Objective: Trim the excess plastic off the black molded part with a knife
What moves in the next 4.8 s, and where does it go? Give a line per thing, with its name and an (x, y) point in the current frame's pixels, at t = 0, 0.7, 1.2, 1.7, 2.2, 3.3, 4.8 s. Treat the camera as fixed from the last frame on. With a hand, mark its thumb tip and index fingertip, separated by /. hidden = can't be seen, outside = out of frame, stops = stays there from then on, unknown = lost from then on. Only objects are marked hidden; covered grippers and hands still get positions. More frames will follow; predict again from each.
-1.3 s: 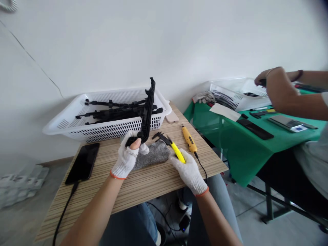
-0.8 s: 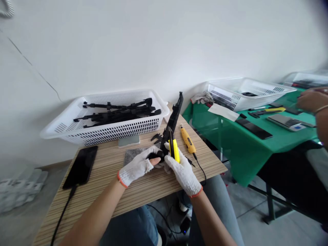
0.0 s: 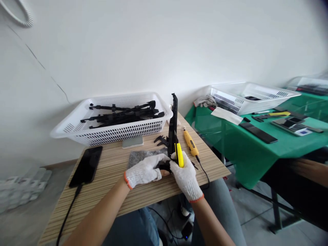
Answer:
long black molded plastic part: (173, 133) (170, 137) (181, 132) (155, 140) (142, 138) (141, 138) (131, 158)
yellow utility knife: (179, 154) (172, 151) (185, 153) (171, 157) (174, 154) (165, 163) (172, 154)
gray fuzzy pad: (143, 156) (147, 150) (146, 153) (151, 151) stops
left hand: (168, 174)/(172, 163) (149, 149)/(151, 146) (139, 141)/(140, 135) (160, 154)/(161, 147) (152, 140)/(148, 141) (146, 139)/(146, 137) (136, 170)/(134, 167)
right hand: (171, 162)/(172, 158) (163, 158)/(168, 157) (170, 157)/(176, 157) (161, 164)/(161, 158) (169, 159)/(164, 156) (165, 166)/(163, 159) (174, 158)/(173, 162)

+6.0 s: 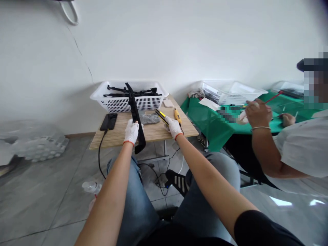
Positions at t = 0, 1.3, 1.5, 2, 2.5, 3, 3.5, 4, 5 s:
long black molded plastic part: (135, 117) (136, 117) (136, 116) (135, 117) (135, 118) (133, 119) (148, 118) (144, 123) (138, 123)
yellow utility knife: (163, 116) (166, 116) (166, 116) (166, 116) (165, 117) (163, 115) (162, 119) (161, 124) (156, 127)
left hand: (138, 122)/(138, 122) (138, 122)/(138, 122) (138, 122)/(138, 122) (138, 123)/(137, 122) (138, 122)/(137, 121) (136, 119)/(135, 120) (150, 113)/(145, 108) (142, 113)/(143, 116) (140, 114)/(139, 114)

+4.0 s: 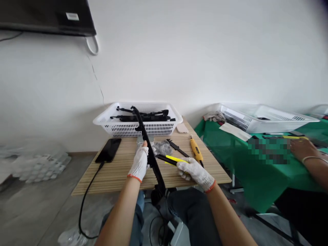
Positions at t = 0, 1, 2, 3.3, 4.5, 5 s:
long black molded plastic part: (151, 156) (143, 156) (143, 156) (144, 153) (143, 159) (146, 169)
yellow utility knife: (174, 161) (167, 164) (174, 155) (168, 167) (168, 167) (161, 162)
left hand: (150, 142)/(150, 145) (147, 145)/(147, 143) (146, 145)/(144, 144) (146, 145)/(144, 145) (148, 149)/(146, 143) (148, 143)/(148, 146)
right hand: (174, 163)/(177, 167) (167, 166)/(169, 169) (170, 161)/(169, 159) (207, 184)/(206, 189) (204, 188)/(207, 191) (162, 167)/(166, 163)

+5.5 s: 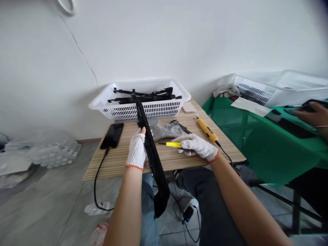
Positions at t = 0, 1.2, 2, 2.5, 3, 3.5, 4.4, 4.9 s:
yellow utility knife: (174, 145) (170, 146) (168, 145) (168, 147) (176, 139) (175, 139) (176, 138) (177, 140)
right hand: (178, 145)/(170, 144) (172, 149)/(169, 145) (170, 145)/(170, 143) (171, 148)/(170, 141) (174, 141)/(169, 134) (166, 143)/(167, 141) (168, 139)/(172, 142) unknown

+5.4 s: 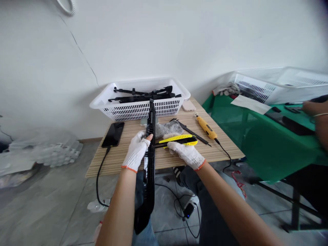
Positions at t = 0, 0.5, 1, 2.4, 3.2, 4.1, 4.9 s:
long black molded plastic part: (150, 161) (151, 162) (150, 162) (156, 156) (153, 159) (154, 160) (154, 163)
yellow utility knife: (178, 141) (179, 143) (179, 147) (188, 143) (190, 142) (186, 145) (184, 144)
left hand: (152, 135)/(151, 136) (154, 135)/(153, 133) (154, 135)/(153, 133) (158, 145)/(156, 128) (156, 137)/(153, 131) (157, 136)/(155, 133) (156, 135)/(157, 132)
right hand: (167, 144)/(164, 140) (167, 145)/(165, 148) (164, 148)/(160, 146) (174, 140)/(170, 140) (177, 138)/(174, 148) (171, 143)/(167, 146) (170, 143)/(166, 138)

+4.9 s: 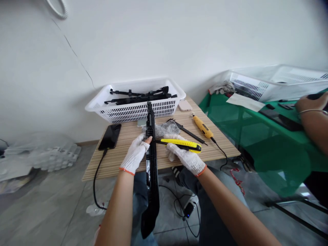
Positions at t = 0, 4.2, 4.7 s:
long black molded plastic part: (152, 164) (151, 132) (151, 133)
yellow utility knife: (180, 144) (171, 131) hidden
left hand: (153, 136)/(154, 132) (145, 137)/(149, 138) (147, 135)/(149, 135)
right hand: (166, 144)/(163, 139) (176, 140)/(170, 132) unknown

